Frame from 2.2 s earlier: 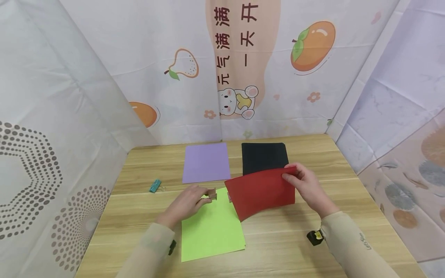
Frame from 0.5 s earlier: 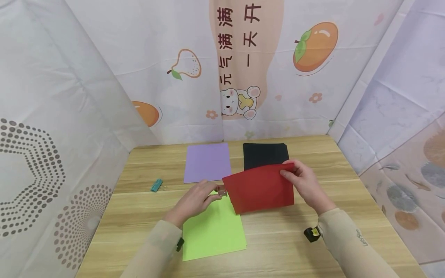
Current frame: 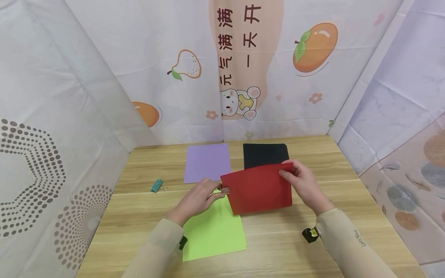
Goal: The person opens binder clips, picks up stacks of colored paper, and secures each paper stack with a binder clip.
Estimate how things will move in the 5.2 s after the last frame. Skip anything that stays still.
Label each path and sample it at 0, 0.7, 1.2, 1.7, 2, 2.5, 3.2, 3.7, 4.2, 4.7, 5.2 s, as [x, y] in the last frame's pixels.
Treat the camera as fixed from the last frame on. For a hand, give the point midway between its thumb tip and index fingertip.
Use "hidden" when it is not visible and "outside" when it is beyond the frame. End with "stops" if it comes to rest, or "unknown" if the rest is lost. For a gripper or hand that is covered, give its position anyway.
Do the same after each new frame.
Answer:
red paper stack: [258, 189] [257, 190] [259, 191] [264, 195] [268, 195] [272, 199] [276, 203] [278, 203] [282, 209] stops
pink binder clip: [225, 190] [226, 190] [228, 190] [232, 190] [235, 189] [240, 190] [245, 193] [249, 192] [252, 198] stops
left hand: [222, 196] [221, 198] [221, 194] [218, 191] [215, 191] [212, 192] [208, 193] [206, 195] [204, 195] [200, 194] [196, 192]
right hand: [280, 171] [278, 172] [279, 172] [282, 172] [284, 172] [288, 174] [290, 180] [294, 179] [297, 186] stops

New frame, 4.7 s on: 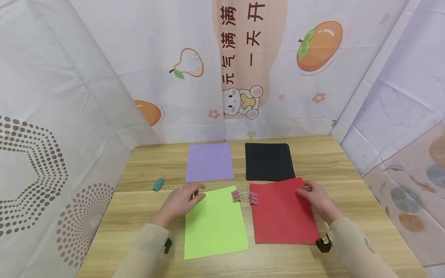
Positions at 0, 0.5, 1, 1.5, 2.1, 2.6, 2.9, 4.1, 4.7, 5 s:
left hand: [202, 194] [198, 192] [193, 188] [191, 188] [190, 192] [190, 196] stops
right hand: [297, 189] [298, 189] [300, 189] [300, 189] [302, 186] [307, 182] [311, 182] [310, 179] [316, 186] [319, 192]

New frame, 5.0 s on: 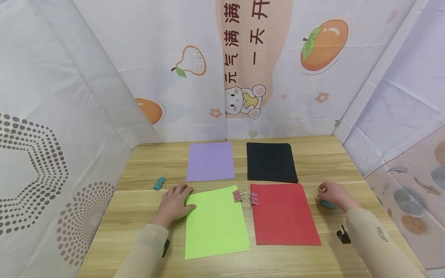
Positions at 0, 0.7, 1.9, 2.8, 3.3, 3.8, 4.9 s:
teal binder clip: [329, 205] [331, 206] [318, 199] [313, 195] [313, 195] [313, 193] [314, 191]

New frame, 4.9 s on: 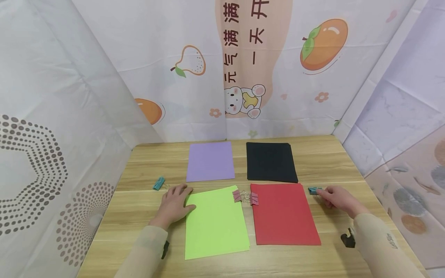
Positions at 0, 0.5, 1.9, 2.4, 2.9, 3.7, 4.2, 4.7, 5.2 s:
right hand: [323, 198] [323, 197] [323, 195] [322, 195] [322, 197] [322, 201] [322, 202] [322, 194] [320, 187]

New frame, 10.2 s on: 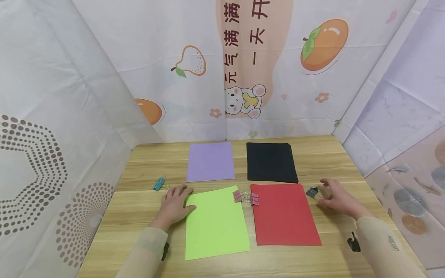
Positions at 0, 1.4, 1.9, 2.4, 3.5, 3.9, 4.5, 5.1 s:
right hand: [320, 194] [318, 200] [316, 203] [314, 204] [312, 205] [312, 206] [313, 204] [310, 202]

